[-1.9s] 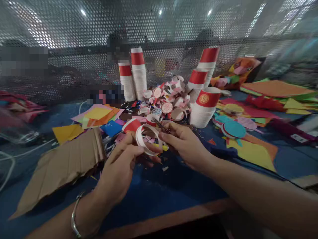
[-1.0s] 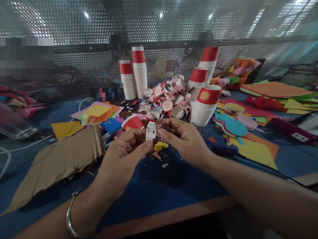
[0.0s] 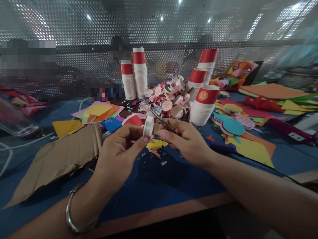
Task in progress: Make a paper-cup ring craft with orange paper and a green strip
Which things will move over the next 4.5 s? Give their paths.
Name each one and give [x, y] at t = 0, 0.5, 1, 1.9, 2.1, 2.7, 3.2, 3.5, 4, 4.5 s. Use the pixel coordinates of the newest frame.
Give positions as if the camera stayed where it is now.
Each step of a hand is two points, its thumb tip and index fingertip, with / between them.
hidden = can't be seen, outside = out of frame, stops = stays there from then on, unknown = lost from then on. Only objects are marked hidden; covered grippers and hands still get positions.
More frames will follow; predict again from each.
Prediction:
white paper cup ring: [149, 128] [150, 127] [145, 125] [145, 125] [145, 126] [145, 126] [143, 123] stops
dark-handled scissors: [163, 123] [167, 119] [157, 129] [156, 133] stops
left hand: [152, 136]/[149, 136] [153, 133]/[149, 135] [147, 129]/[142, 131] [143, 125]/[143, 127] [144, 126]/[142, 128] [142, 126]/[142, 126] [144, 126]/[138, 130] [143, 126]/[138, 129] [144, 127]/[140, 130] [145, 126]/[142, 127]
right hand: [157, 130]/[162, 136] [158, 123]/[164, 129] [154, 132]/[157, 133] [152, 138]/[162, 138] [152, 139]/[162, 140] stops

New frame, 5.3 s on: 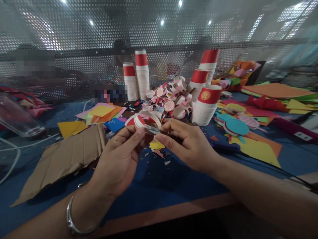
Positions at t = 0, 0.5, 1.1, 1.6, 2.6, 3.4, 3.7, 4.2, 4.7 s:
white paper cup ring: [148, 123] [150, 125] [150, 124] [150, 126] [154, 128] [153, 130] [151, 126] [153, 133] [152, 135]
dark-handled scissors: [159, 131] [159, 133] [160, 131] [159, 133] [161, 130] [169, 122] [177, 111] [170, 116] [169, 121]
left hand: [150, 126]/[147, 126] [151, 127]/[148, 129] [152, 129]/[148, 131] [152, 129]/[149, 129] [159, 137]/[158, 143] [156, 125]/[153, 134] [142, 119]/[144, 127] [152, 139]/[152, 149] [148, 132]/[141, 129]
right hand: [155, 138]/[163, 141] [157, 137]/[165, 143] [157, 136]/[165, 141] [158, 136]/[166, 142] [154, 138]/[160, 137] [164, 132]/[168, 137] [168, 115]/[175, 124] [161, 121]/[162, 127] [159, 126]/[161, 132]

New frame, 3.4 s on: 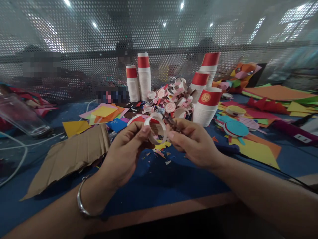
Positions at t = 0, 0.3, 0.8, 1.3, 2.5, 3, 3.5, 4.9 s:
white paper cup ring: [156, 130] [153, 126] [155, 133] [154, 135] [143, 163] [143, 163] [143, 163] [154, 146]
dark-handled scissors: [171, 123] [178, 113] [171, 118] [170, 123] [164, 137] [164, 136] stops
left hand: [158, 126]/[155, 134] [145, 120]/[147, 127] [154, 138]/[154, 148] [150, 132]/[144, 129] [111, 111]/[108, 107] [109, 107]/[106, 101] [102, 102]/[100, 101] unknown
right hand: [166, 132]/[170, 137] [170, 116]/[176, 125] [163, 122]/[163, 127] [161, 127]/[162, 133] [160, 139]/[164, 143] [162, 139]/[164, 141] [162, 140]/[166, 142] [161, 141]/[164, 143]

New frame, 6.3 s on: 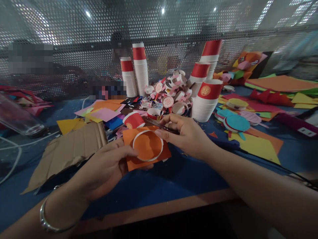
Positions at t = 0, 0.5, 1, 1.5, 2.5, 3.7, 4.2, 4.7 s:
white paper cup ring: [148, 145] [145, 151] [143, 170] stops
dark-handled scissors: [164, 126] [161, 128] [166, 136] [176, 144] stops
orange paper square: [147, 147] [142, 152] [145, 174] stops
blue hot glue gun: [222, 143] [222, 143] [222, 143] [222, 143] [238, 141] [165, 163] [168, 163] [169, 165]
left hand: [145, 151]/[142, 150] [137, 152]/[132, 153] [139, 158]/[143, 138] [146, 187]/[149, 146] [148, 185]/[152, 149] [147, 184]/[152, 160] [148, 186]/[153, 149] [146, 184]/[150, 156]
right hand: [154, 132]/[160, 130] [153, 135]/[159, 132] [164, 142]/[167, 137] [211, 148]/[206, 139] [227, 153]/[227, 149] [163, 169]/[165, 173] [167, 168]/[166, 170] [169, 169]/[171, 176]

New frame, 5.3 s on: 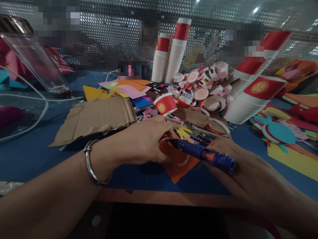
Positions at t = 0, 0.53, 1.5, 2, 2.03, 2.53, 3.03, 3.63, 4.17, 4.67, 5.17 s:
blue hot glue gun: [207, 155] [209, 156] [208, 138] [208, 129] [208, 128] [202, 135] [199, 138] [200, 141] [199, 138] [198, 138] [201, 141]
left hand: [172, 165]/[185, 130] [174, 163]/[190, 131] [179, 172]/[181, 140] [176, 168]/[177, 137] [177, 169]/[176, 139] [176, 170]/[174, 144] [175, 165]/[179, 140] [176, 168]/[181, 135] [177, 169]/[177, 138] [178, 169]/[180, 138] [173, 171]/[178, 139]

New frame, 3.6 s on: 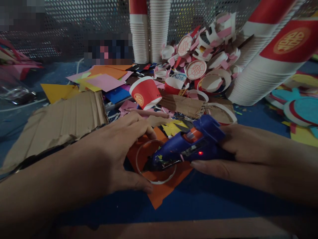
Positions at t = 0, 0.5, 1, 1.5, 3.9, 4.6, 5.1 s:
blue hot glue gun: [190, 145] [187, 144] [187, 143] [193, 145] [206, 158] [251, 138] [230, 108]
left hand: [158, 186]/[165, 137] [159, 190]/[160, 142] [161, 189]/[163, 143] [155, 190]/[162, 144] unknown
right hand: [194, 167]/[190, 161] [195, 172]/[180, 160] [193, 167]/[183, 162] [200, 166]/[199, 165] [218, 190]/[208, 162] unknown

